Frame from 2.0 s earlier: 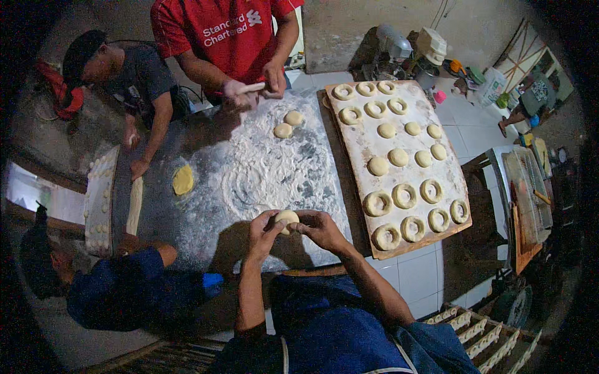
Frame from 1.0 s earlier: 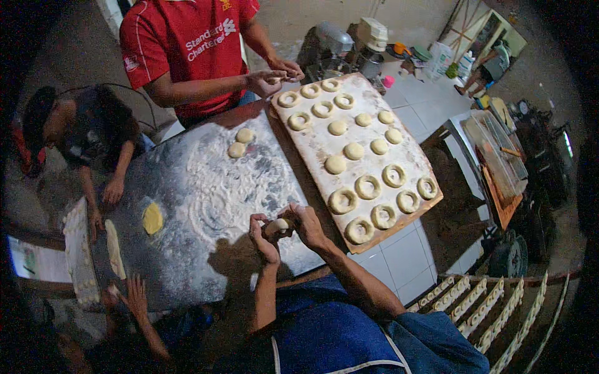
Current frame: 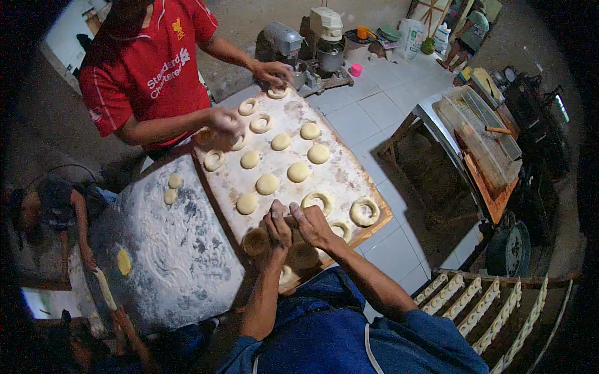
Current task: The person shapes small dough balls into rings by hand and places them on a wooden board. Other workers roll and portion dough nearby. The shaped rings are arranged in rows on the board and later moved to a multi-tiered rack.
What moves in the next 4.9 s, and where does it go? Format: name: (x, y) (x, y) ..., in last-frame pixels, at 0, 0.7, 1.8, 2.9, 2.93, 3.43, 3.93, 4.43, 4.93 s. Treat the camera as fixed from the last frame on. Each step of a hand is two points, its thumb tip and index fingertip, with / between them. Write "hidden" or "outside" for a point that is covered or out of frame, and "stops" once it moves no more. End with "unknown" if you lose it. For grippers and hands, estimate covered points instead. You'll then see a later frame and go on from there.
dough piece shaped into a ring: (288, 217) (340, 197) (351, 182) stops
dough piece shaped into a ring: (318, 153) (318, 153) (318, 153) (218, 254) (213, 260) (206, 271) (203, 281) (214, 267) (243, 246)
dough piece shaped into a ring: (298, 172) (298, 172) (298, 172) (197, 272) (193, 277) (185, 274) stops
left hand: (281, 210)/(279, 215) (332, 181)/(328, 191) (340, 173)/(332, 172) (199, 269)/(182, 262) (197, 272)/(180, 266) (215, 274)/(208, 268) (208, 277)/(202, 265) (214, 262)/(215, 258) (225, 233)/(239, 238)
right hand: (290, 206)/(297, 223) (344, 185)/(343, 203) (363, 193)/(375, 172) (224, 252)/(221, 244) (220, 256)/(217, 247) (213, 274)/(213, 259) (208, 287)/(201, 265) (218, 249)/(227, 263) (242, 229)/(252, 243)

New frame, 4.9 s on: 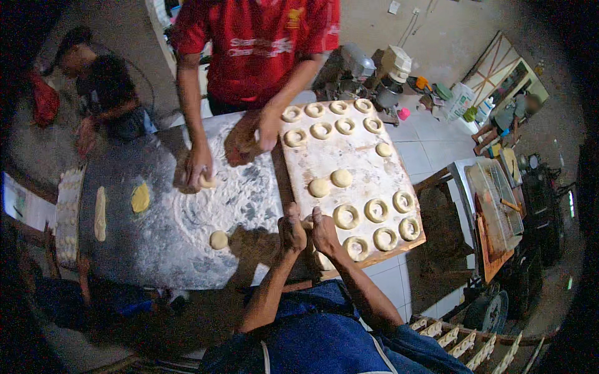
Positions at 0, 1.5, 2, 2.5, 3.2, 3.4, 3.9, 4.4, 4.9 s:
dough piece shaped into a ring: (307, 224) (395, 176) stops
dough piece shaped into a ring: (341, 178) (341, 178) (341, 178) (338, 193) (235, 223) (238, 228) (242, 236) (268, 224) (316, 209)
dough piece shaped into a ring: (319, 187) (319, 187) (299, 201) (277, 215) (231, 233) (219, 238) stops
left hand: (288, 207)/(295, 218) (386, 161)/(378, 159) (329, 176)/(323, 165) (278, 216)/(265, 205) (236, 233)/(228, 227) (239, 234)/(232, 230) (242, 237)/(236, 225) (259, 217)/(260, 217) (295, 197)/(306, 198)
right hand: (315, 207)/(308, 226) (398, 187)/(410, 178) (362, 181)/(363, 170) (326, 200)/(326, 191) (244, 225)/(246, 217) (243, 233)/(247, 223) (244, 244)/(240, 217) (277, 211)/(270, 220) (324, 195)/(325, 215)

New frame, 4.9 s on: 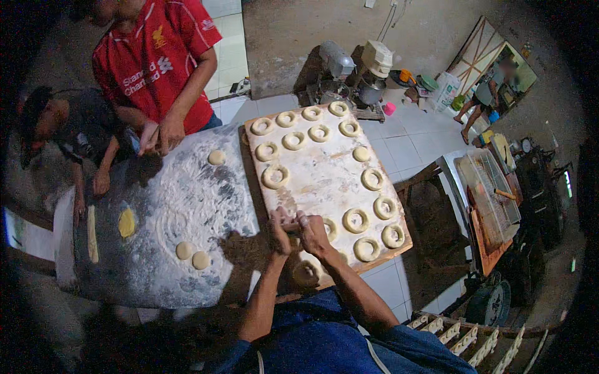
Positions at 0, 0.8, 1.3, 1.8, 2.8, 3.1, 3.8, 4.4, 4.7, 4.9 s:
dough piece shaped into a ring: (291, 224) (345, 195) (346, 188) stops
dough piece shaped into a ring: (200, 260) (200, 260) (200, 260) (200, 260) (212, 262) (213, 265) (244, 251) (283, 238) (306, 226) (309, 215)
left hand: (270, 213)/(281, 213) (331, 179)/(335, 188) (335, 179)/(330, 175) (242, 258)/(237, 255) (212, 268)/(209, 263) (209, 267)/(206, 259) (234, 240)/(238, 247) (268, 227)/(277, 229) (291, 213)/(294, 219) (295, 204)/(300, 215)
right hand: (296, 211)/(302, 229) (359, 183)/(345, 198) (358, 212)/(368, 191) (364, 255)/(358, 241) (213, 266)/(216, 249) (221, 278)/(210, 249) (238, 237)/(247, 252) (284, 225)/(288, 240) (308, 213)/(312, 231) (318, 204)/(316, 221)

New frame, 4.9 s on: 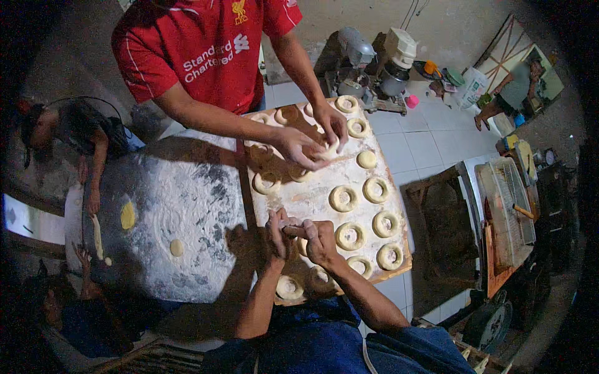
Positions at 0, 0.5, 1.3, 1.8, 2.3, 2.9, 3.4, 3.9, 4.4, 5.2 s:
dough piece shaped into a ring: (176, 248) (176, 248) (176, 248) (176, 248) (179, 249) (197, 266) (207, 260) (259, 240) (262, 246) (274, 235)
dough piece shaped into a ring: (295, 229) (306, 225) (308, 204) stops
left hand: (282, 215)/(289, 225) (292, 210)/(300, 218) (304, 200)/(294, 193) (298, 202)/(289, 186) (183, 253)/(177, 249) (199, 268)/(201, 259) (207, 269)/(206, 248) (242, 229)/(246, 222) (246, 244)/(253, 241) (262, 221)/(268, 227)
right hand: (302, 221)/(303, 236) (313, 219)/(317, 230) (323, 248)/(328, 227) (321, 266)/(326, 250) (253, 285)/(256, 272) (203, 268)/(210, 250) (215, 248)/(223, 239) (260, 229)/(264, 234) (260, 236)/(270, 246) (276, 223)/(286, 239)

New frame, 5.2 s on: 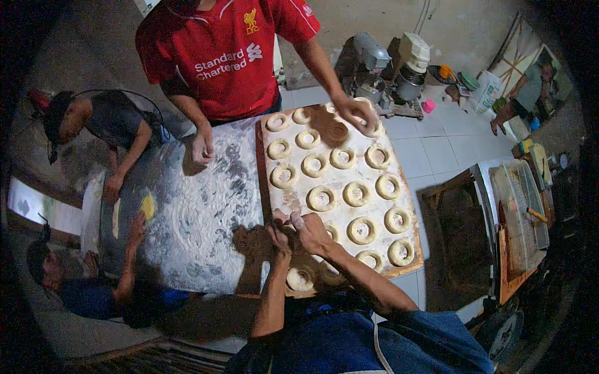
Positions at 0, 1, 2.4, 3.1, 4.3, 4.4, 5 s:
dough piece shaped into a ring: (288, 225) (295, 206) (284, 203) (284, 203) (284, 203) (284, 203) hidden
floured wooden board: (337, 187) (337, 187) (338, 190) (338, 184) (247, 360) (251, 362) outside
left hand: (278, 213)/(284, 220) (284, 202)/(278, 195) (274, 275)/(277, 274) (271, 247)/(279, 250) outside outside outside
right hand: (291, 214)/(300, 231) (346, 233)/(357, 206) (422, 231)/(421, 236) (425, 199)/(411, 206) (251, 324)/(251, 316) (248, 329)/(248, 321) outside

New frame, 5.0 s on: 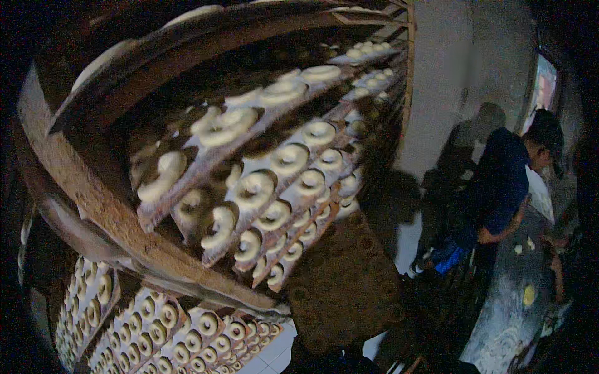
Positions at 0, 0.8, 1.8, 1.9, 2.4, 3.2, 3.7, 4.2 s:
floured wooden board: (344, 282) (320, 256) hidden hidden hidden hidden hidden hidden
round dough ball: hidden hidden outside outside outside (481, 356) (489, 359) (489, 359)
left hand: (313, 311)/(316, 311) (302, 294)/(298, 289) (309, 336)/(305, 337) outside outside (472, 353)/(479, 352) outside outside
right hand: (366, 257)/(364, 256) (323, 207)/(321, 208) (293, 300)/(287, 298) (289, 322)/(284, 320) outside outside outside outside

